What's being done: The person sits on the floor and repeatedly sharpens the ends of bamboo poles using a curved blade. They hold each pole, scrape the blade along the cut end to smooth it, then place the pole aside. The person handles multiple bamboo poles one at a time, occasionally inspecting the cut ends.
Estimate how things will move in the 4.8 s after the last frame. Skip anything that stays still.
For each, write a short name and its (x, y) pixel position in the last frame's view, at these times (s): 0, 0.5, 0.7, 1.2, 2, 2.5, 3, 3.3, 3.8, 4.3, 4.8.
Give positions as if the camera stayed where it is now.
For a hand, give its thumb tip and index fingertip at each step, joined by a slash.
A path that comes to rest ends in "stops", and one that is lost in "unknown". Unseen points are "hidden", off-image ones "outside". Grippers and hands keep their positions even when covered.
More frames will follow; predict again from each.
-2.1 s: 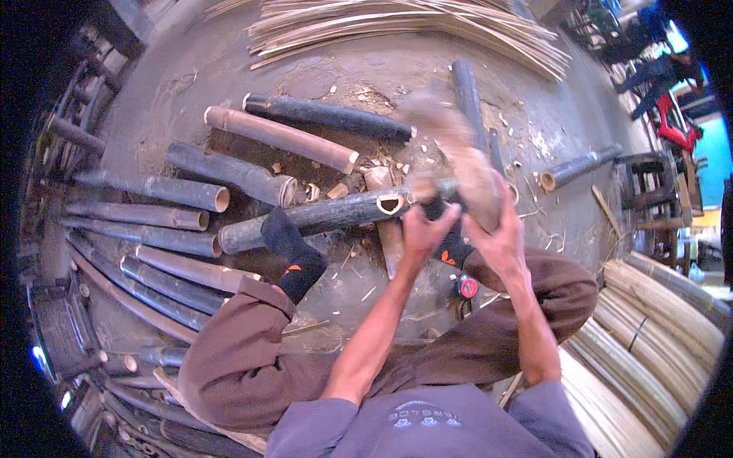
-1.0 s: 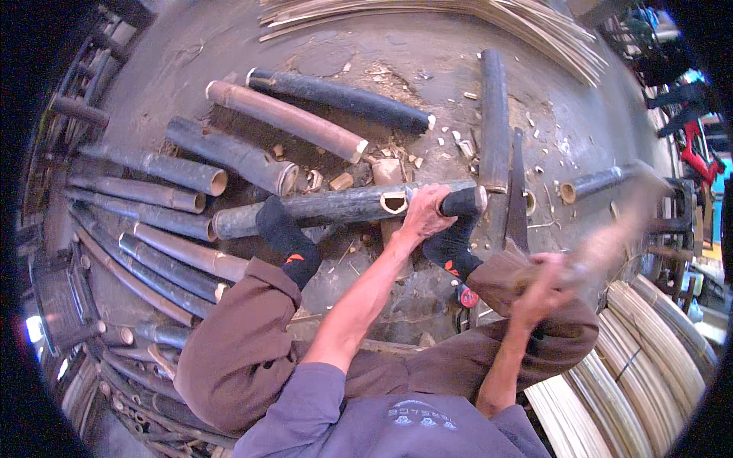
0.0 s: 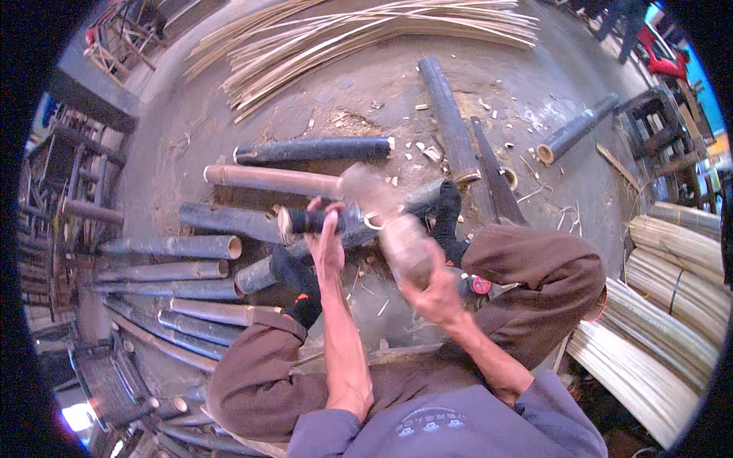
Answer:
wooden mallet: (392, 227) (240, 309) (209, 317) (302, 247) (521, 206) (518, 165) (540, 202) (545, 234) (558, 230) stops
chisel with black wrapped handle: (314, 221) (327, 234) (323, 232) (345, 229) (436, 201) (353, 162) (424, 309) hidden hidden hidden (421, 307)
curved knife with black handle: hidden hidden hidden hidden hidden hidden hidden (539, 314) (535, 296) (606, 303) (586, 307)
left hand: (337, 215)/(323, 201) (354, 229)/(343, 221) (356, 225)/(346, 218) (359, 229)/(349, 224) (448, 216)/(436, 195) (379, 170)/(362, 163) (400, 320)/(404, 300) (379, 317)/(381, 291) (329, 247)/(325, 213) (333, 248)/(331, 214) (339, 248)/(333, 214)
right hand: (404, 281)/(426, 240) (296, 345)/(291, 287) (290, 329)/(289, 274) (319, 300)/(332, 261) (524, 242)/(513, 239) (523, 194)/(529, 194) (532, 225)/(553, 216) (538, 260)/(549, 249) (523, 316)/(537, 306) (597, 319)/(604, 317) (583, 308)/(590, 307)

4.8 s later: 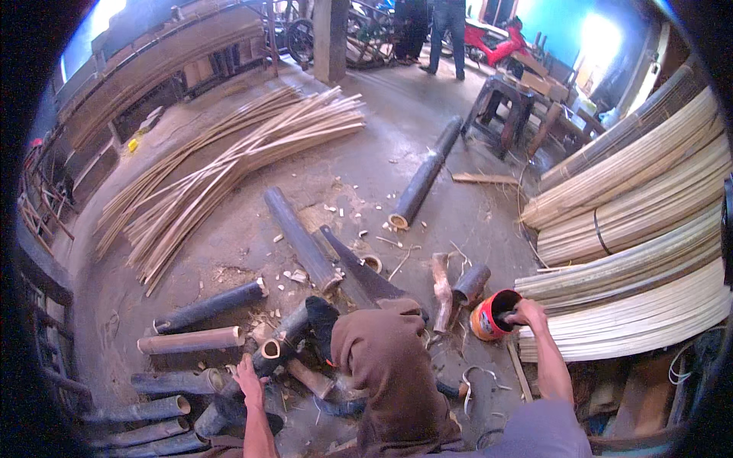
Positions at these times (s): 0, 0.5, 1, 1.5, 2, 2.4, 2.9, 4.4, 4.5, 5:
curved knife with black handle: (510, 317) (485, 280) (292, 357) (290, 356) (287, 343) (287, 350) (266, 362) (286, 345) (289, 339) (263, 364)
left hand: (266, 382)/(247, 356) (270, 368)/(255, 351) (294, 342)/(304, 358) (309, 355)/(303, 368) (297, 336)/(310, 348) (285, 346)/(304, 344) (281, 349)/(283, 368) (294, 340)/(312, 355) (280, 334)/(302, 333) (259, 350)/(258, 360)
right hand: (509, 319)/(517, 312) (503, 261)/(473, 250) (292, 364)/(300, 357) (295, 368)/(295, 372) (298, 360)/(296, 345) (304, 365)/(295, 351) (282, 383)/(285, 363) (297, 363)/(291, 343) (296, 354)/(292, 343) (258, 364)/(273, 351)

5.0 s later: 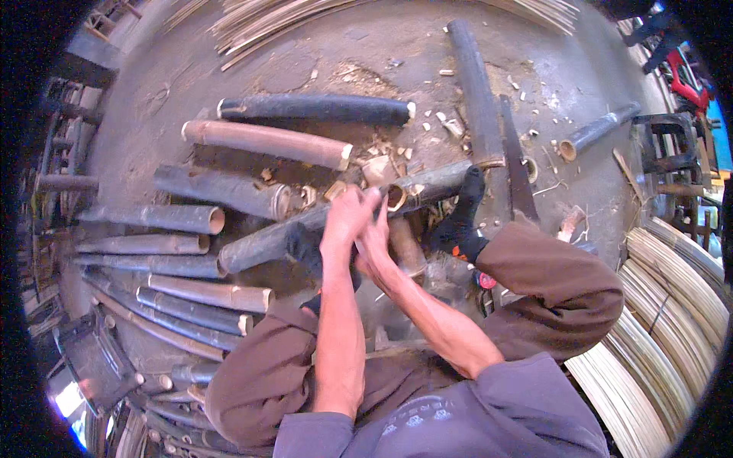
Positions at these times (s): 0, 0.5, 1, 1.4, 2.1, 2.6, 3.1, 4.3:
curved knife with black handle: (374, 214) (420, 226) (418, 126) (350, 165) (368, 151) (383, 166) (394, 160) (414, 169)
left hand: (376, 192)/(358, 199) (349, 151)/(353, 150) (324, 136)/(342, 134) (308, 146)/(324, 140) (357, 119)/(368, 117) (379, 103)/(382, 113) (407, 100)/(407, 105) (441, 118)/(438, 124)
right hand: (360, 206)/(379, 194) (435, 262)/(424, 213) (424, 79)/(403, 92) (330, 154)/(333, 148) (362, 132)/(365, 122) (384, 118)/(376, 121) (411, 117)/(396, 116) (437, 135)/(428, 130)

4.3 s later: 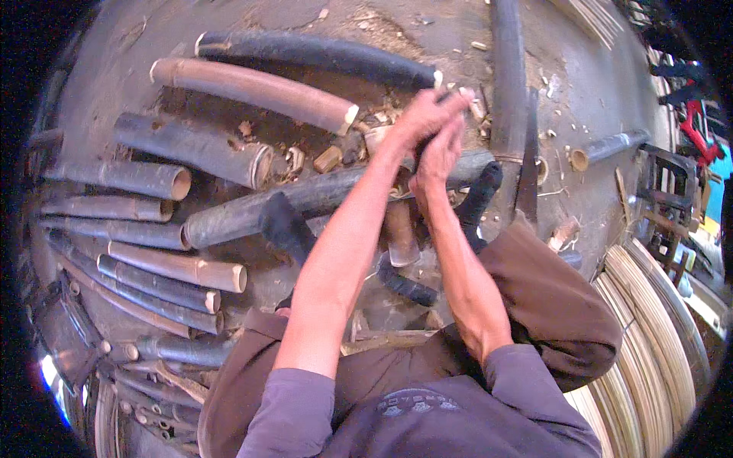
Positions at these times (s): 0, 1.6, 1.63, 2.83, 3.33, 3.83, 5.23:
curved knife with black handle: (420, 152) (450, 237) (452, 233) (423, 211) (422, 187) (364, 214) (512, 210)
left hand: (467, 101)/(455, 103) (462, 223)/(440, 211) (466, 223)/(439, 209) (432, 194)/(414, 210) (407, 164)/(420, 177) (379, 155)/(353, 142) (323, 164)/(326, 163)
right hand: (458, 120)/(443, 109) (424, 265)/(464, 217) (426, 257)/(465, 212) (405, 220)/(413, 193) (419, 207)/(406, 176) (376, 180)/(397, 164) (407, 307)/(415, 269)

